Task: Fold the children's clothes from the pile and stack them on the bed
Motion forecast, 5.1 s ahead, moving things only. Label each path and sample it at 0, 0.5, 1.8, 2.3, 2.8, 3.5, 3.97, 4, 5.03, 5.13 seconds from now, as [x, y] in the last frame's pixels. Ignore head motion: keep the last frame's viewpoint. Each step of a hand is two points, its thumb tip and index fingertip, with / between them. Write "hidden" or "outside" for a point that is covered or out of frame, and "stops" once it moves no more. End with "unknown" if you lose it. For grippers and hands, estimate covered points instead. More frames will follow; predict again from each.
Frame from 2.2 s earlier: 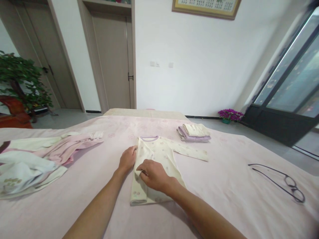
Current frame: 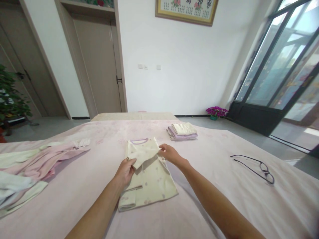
cream patterned children's shirt: [147, 173] [146, 173] [142, 168] [141, 167] [142, 168] [141, 168] [142, 167] [142, 166] [144, 173] [143, 171]
left hand: [138, 156]/[138, 152] [129, 152]/[131, 147] [151, 173]/[156, 170] [154, 179]/[157, 180] [154, 183]/[157, 184] [148, 184]/[153, 185] [152, 173]/[151, 179] [152, 170]/[151, 175] unknown
right hand: [159, 152]/[159, 148] [164, 165]/[164, 162] [152, 146]/[151, 142] [149, 146]/[147, 141] [149, 146]/[147, 144] [150, 152]/[149, 147] [149, 153]/[148, 148] [150, 153]/[148, 148] [149, 139]/[149, 137] [149, 139]/[149, 137]

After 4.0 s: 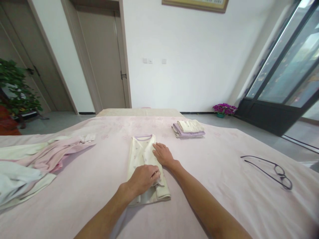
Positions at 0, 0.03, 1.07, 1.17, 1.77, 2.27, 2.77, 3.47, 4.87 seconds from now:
cream patterned children's shirt: [147, 164] [146, 163] [148, 169] [148, 168] [148, 168] [148, 169] [148, 169] stops
right hand: [154, 151]/[153, 145] [155, 150]/[153, 145] [154, 136]/[154, 134] [154, 136]/[154, 134] [158, 137]/[157, 134] [155, 163]/[151, 153] [155, 168]/[152, 159] [169, 156]/[164, 153] [158, 169]/[155, 158]

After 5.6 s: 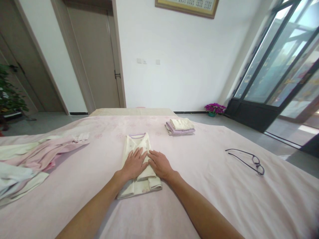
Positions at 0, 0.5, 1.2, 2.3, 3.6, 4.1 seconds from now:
cream patterned children's shirt: [140, 167] [139, 166] [138, 165] [138, 163] [137, 153] [138, 153]
left hand: [148, 163]/[147, 152] [127, 167]/[132, 163] [120, 171]/[127, 170] [124, 169]/[128, 167] [123, 159]/[120, 152] [121, 160]/[123, 154]
right hand: [150, 161]/[147, 155] [157, 161]/[150, 156] [152, 165]/[146, 163] [152, 166]/[146, 162] [154, 154]/[155, 147] [155, 154]/[153, 149]

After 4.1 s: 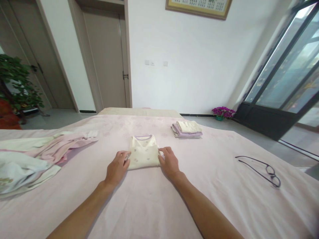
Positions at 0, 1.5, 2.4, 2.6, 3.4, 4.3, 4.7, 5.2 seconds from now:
cream patterned children's shirt: [144, 153] [144, 157] [143, 155] [143, 154] [144, 155] [144, 155] [148, 158] [152, 165]
left hand: [127, 159]/[130, 153] [129, 165]/[132, 160] [129, 154]/[128, 151] [129, 153]/[127, 151] [135, 155]/[130, 150] [134, 156]/[131, 151] [130, 160]/[133, 161] [140, 164]/[144, 160]
right hand: [161, 156]/[159, 151] [158, 168]/[157, 151] [158, 154]/[159, 148] [159, 153]/[159, 148] [162, 151]/[160, 148] [157, 161]/[158, 148] [161, 158]/[159, 151] [167, 154]/[164, 151]

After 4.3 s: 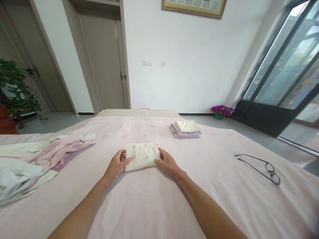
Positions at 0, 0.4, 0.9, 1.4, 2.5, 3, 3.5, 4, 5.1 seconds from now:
cream patterned children's shirt: [143, 157] [146, 160] [150, 167] stops
left hand: [132, 158]/[129, 153] [128, 162]/[131, 163] [138, 166]/[142, 162] [139, 162]/[142, 161] [139, 164]/[142, 163] stops
right hand: [156, 162]/[156, 149] [160, 160]/[158, 152] [166, 155]/[163, 152] [161, 155]/[162, 151] [161, 158]/[160, 151] [161, 157]/[163, 148] [161, 160]/[159, 150] [161, 161]/[159, 151] [161, 161]/[160, 153]

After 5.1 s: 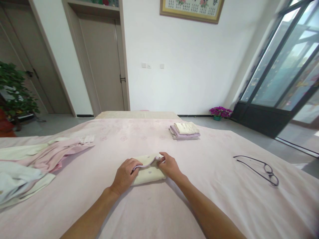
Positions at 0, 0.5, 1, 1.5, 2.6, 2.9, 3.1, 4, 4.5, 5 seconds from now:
cream patterned children's shirt: [149, 170] [149, 170] [148, 170] [148, 170] [148, 170] [148, 170] [148, 171] [144, 170] [146, 164] [146, 163]
left hand: [138, 168]/[142, 167] [137, 168]/[142, 167] [137, 169]/[142, 167] [138, 168]/[142, 167] [137, 169]/[143, 168] [135, 169]/[141, 169] [132, 170]/[139, 169] [126, 183]/[137, 176] [128, 153]/[129, 148] [148, 168]/[147, 157]
right hand: [161, 163]/[159, 154] [160, 162]/[159, 155] [160, 162]/[159, 153] [161, 163]/[158, 157] [162, 163]/[158, 156] [161, 163]/[155, 157] [163, 165]/[156, 160] [164, 178]/[153, 171] [161, 146]/[157, 144] [148, 160]/[146, 152]

